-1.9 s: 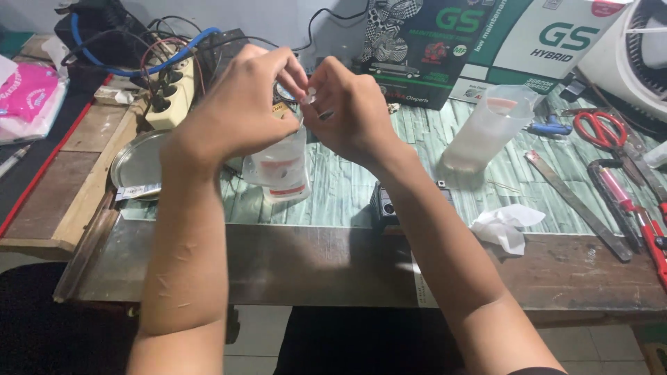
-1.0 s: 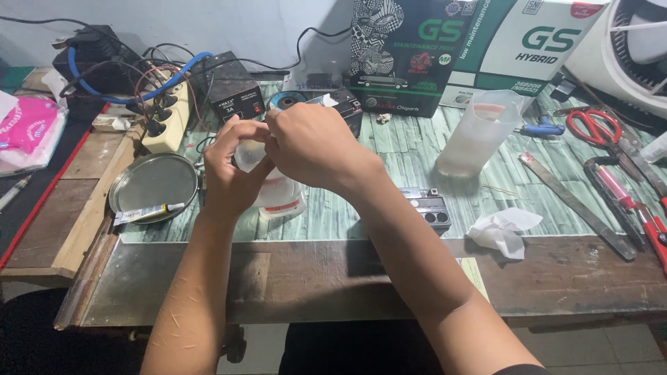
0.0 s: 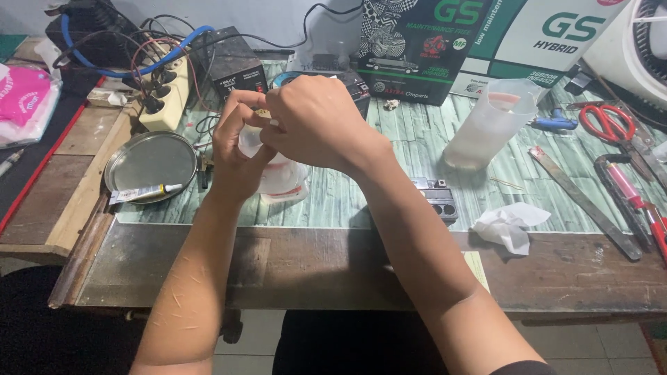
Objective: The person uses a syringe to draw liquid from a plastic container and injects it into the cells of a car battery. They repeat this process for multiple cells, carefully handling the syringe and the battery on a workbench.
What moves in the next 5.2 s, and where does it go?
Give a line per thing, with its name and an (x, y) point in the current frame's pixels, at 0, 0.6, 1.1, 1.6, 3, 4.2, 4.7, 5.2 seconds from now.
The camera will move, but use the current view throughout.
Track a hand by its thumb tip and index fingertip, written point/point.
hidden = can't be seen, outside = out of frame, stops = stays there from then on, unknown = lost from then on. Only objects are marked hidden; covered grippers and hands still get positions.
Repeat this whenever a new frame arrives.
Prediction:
thin clear syringe with white plunger: (271, 123) (271, 119) (271, 113) (271, 110) (268, 119) (264, 105) (269, 107) (302, 91)
left hand: (284, 130)/(275, 131) (279, 128)/(275, 129) (280, 129)/(269, 131) (278, 129)/(268, 130) (275, 131)/(264, 131) (282, 132)/(275, 121) (284, 134)/(272, 125) (251, 129)/(255, 103)
right hand: (276, 124)/(298, 127) (260, 118)/(293, 122) (268, 111)/(293, 114) (255, 103)/(291, 107) (248, 82)/(281, 90) (260, 85)/(282, 93) (259, 96)/(285, 101) (305, 68)/(322, 71)

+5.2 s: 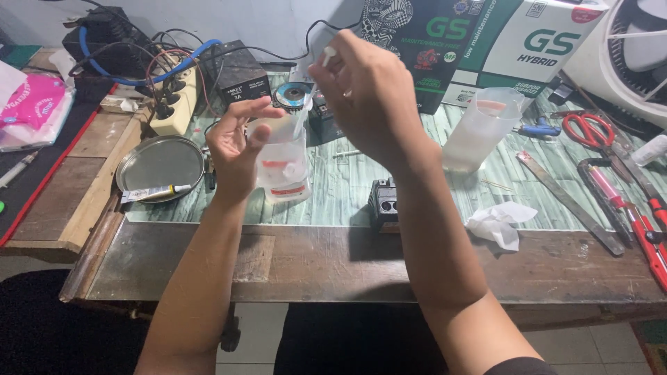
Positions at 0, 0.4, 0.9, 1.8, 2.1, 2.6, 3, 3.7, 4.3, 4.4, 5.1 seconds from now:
thin clear syringe with white plunger: (314, 91) (336, 87) (430, 74) (491, 147) (486, 147) (477, 156) (479, 156) (457, 158) (447, 162) (446, 163) (443, 166)
left hand: (266, 126)/(269, 103) (237, 119)/(265, 107) (225, 116)/(257, 109) (402, 217)/(395, 168) (409, 230)/(405, 173) (409, 229)/(405, 174) (409, 229)/(406, 173) (433, 200)/(429, 197) (428, 201)/(427, 199) (428, 201)/(425, 199) (425, 201)/(429, 194)
right hand: (317, 71)/(332, 73) (358, 51)/(367, 64) (489, 17)/(495, 11) (540, 121)/(522, 121) (529, 123)/(511, 123) (522, 126)/(502, 125) (526, 126)/(506, 124) (466, 139)/(488, 122) (421, 178)/(485, 113) (423, 181)/(481, 112) (430, 174)/(478, 123)

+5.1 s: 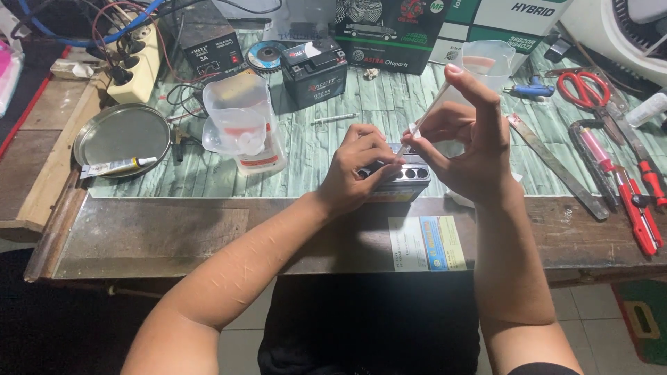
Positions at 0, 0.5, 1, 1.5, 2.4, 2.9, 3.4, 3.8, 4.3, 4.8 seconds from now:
thin clear syringe with white plunger: (416, 129) (417, 132) (414, 134) (409, 142) (441, 108) (258, 46) (247, 78) (241, 81) (247, 80) (249, 79)
left hand: (399, 168)/(404, 161) (399, 167)/(404, 160) (400, 168)/(405, 162) (403, 167)/(401, 168) (375, 181)/(357, 146) (296, 32)/outside (224, 65)/(236, 72) (226, 75)/(234, 84) (228, 75)/(238, 77) (231, 76)/(237, 63)
right hand: (402, 138)/(450, 77) (402, 138)/(444, 82) (403, 137)/(430, 100) (408, 134)/(415, 112) (459, 82)/(490, 67) (267, 34)/(278, 32) (243, 83)/(250, 85) (229, 89)/(242, 82) (235, 91)/(246, 84) (240, 90)/(247, 88)

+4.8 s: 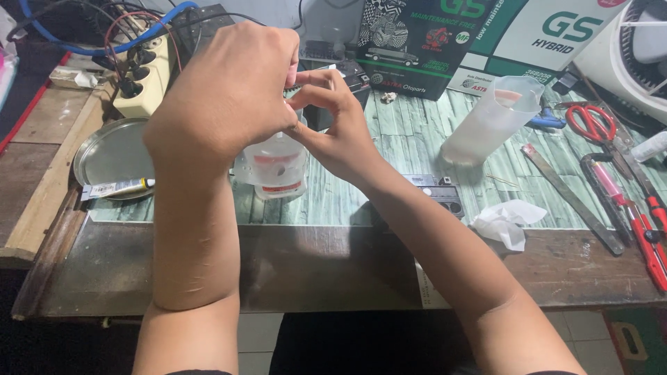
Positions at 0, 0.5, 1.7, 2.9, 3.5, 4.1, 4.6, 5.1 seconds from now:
thin clear syringe with white plunger: (290, 107) (290, 106) (287, 110) (330, 98) (368, 89) (526, 146) (477, 162) (439, 171)
left hand: (270, 104)/(279, 92) (279, 106)/(282, 82) (263, 71)/(269, 38) (353, 91)/outside (356, 24)/(320, 62) (390, 114)/(354, 101) (387, 125)/(369, 108) (463, 142)/(448, 83)
right hand: (279, 119)/(284, 116) (276, 122)/(287, 116) (273, 122)/(276, 115) (309, 118)/(317, 107) (353, 89)/(371, 85) (549, 133)/(532, 135) (486, 156)/(478, 157) (428, 173)/(441, 166)

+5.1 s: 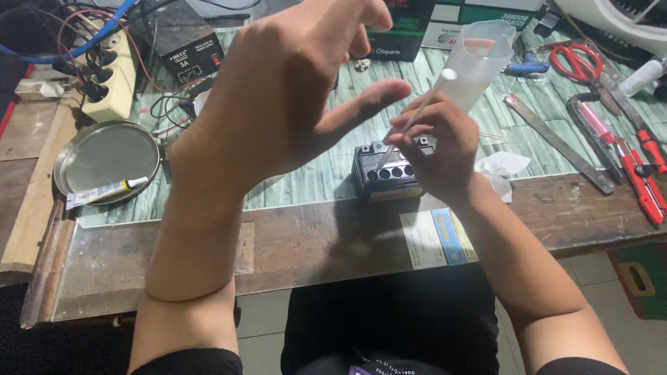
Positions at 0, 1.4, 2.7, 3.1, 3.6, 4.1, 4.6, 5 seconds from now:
thin clear syringe with white plunger: (404, 130) (392, 131) (387, 144) (385, 147) (385, 149) (384, 153) (382, 156) (382, 158)
left hand: (410, 94)/(383, 31) (411, 93)/(392, 98) (400, 108)/(397, 106) (395, 104)/(374, 118) (393, 123)/(372, 132) (390, 126)/(375, 141) (388, 130)/(374, 141) (379, 126)/(370, 141)
right hand: (393, 133)/(407, 125) (385, 142)/(389, 142) (386, 143)/(388, 143) (385, 143)/(388, 143) (385, 143)/(389, 143) (387, 144)/(390, 145) stops

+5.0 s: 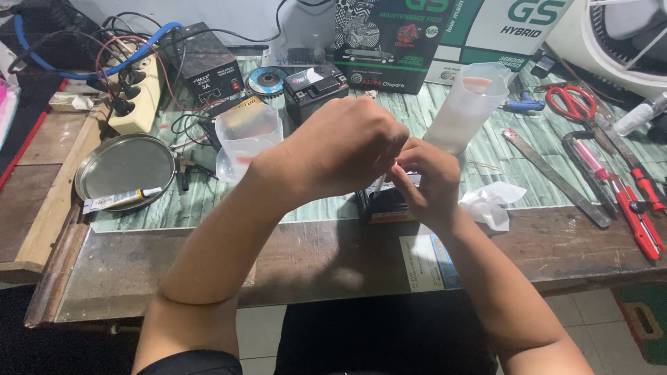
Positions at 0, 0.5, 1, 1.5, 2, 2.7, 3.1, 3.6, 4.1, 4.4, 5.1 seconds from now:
thin clear syringe with white plunger: (382, 179) (380, 163) (241, 65) (260, 108) (261, 108) (257, 102) (261, 100) (263, 103) (258, 101) stops
left hand: (380, 150)/(371, 163) (403, 127)/(397, 126) (265, 66)/(250, 59) (230, 88)/(249, 95) (240, 99)/(251, 105) (247, 113)/(245, 89) (259, 114)/(247, 83) (251, 115)/(251, 63) (240, 110)/(246, 59) (234, 99)/(241, 59) (234, 81)/(246, 42)
right hand: (390, 163)/(391, 169) (394, 142)/(403, 142) (260, 73)/(263, 73) (254, 107)/(263, 107) (252, 115)/(262, 113) (244, 121)/(262, 120) (246, 121)/(264, 121) (248, 123)/(265, 122) (249, 125)/(260, 125) stops

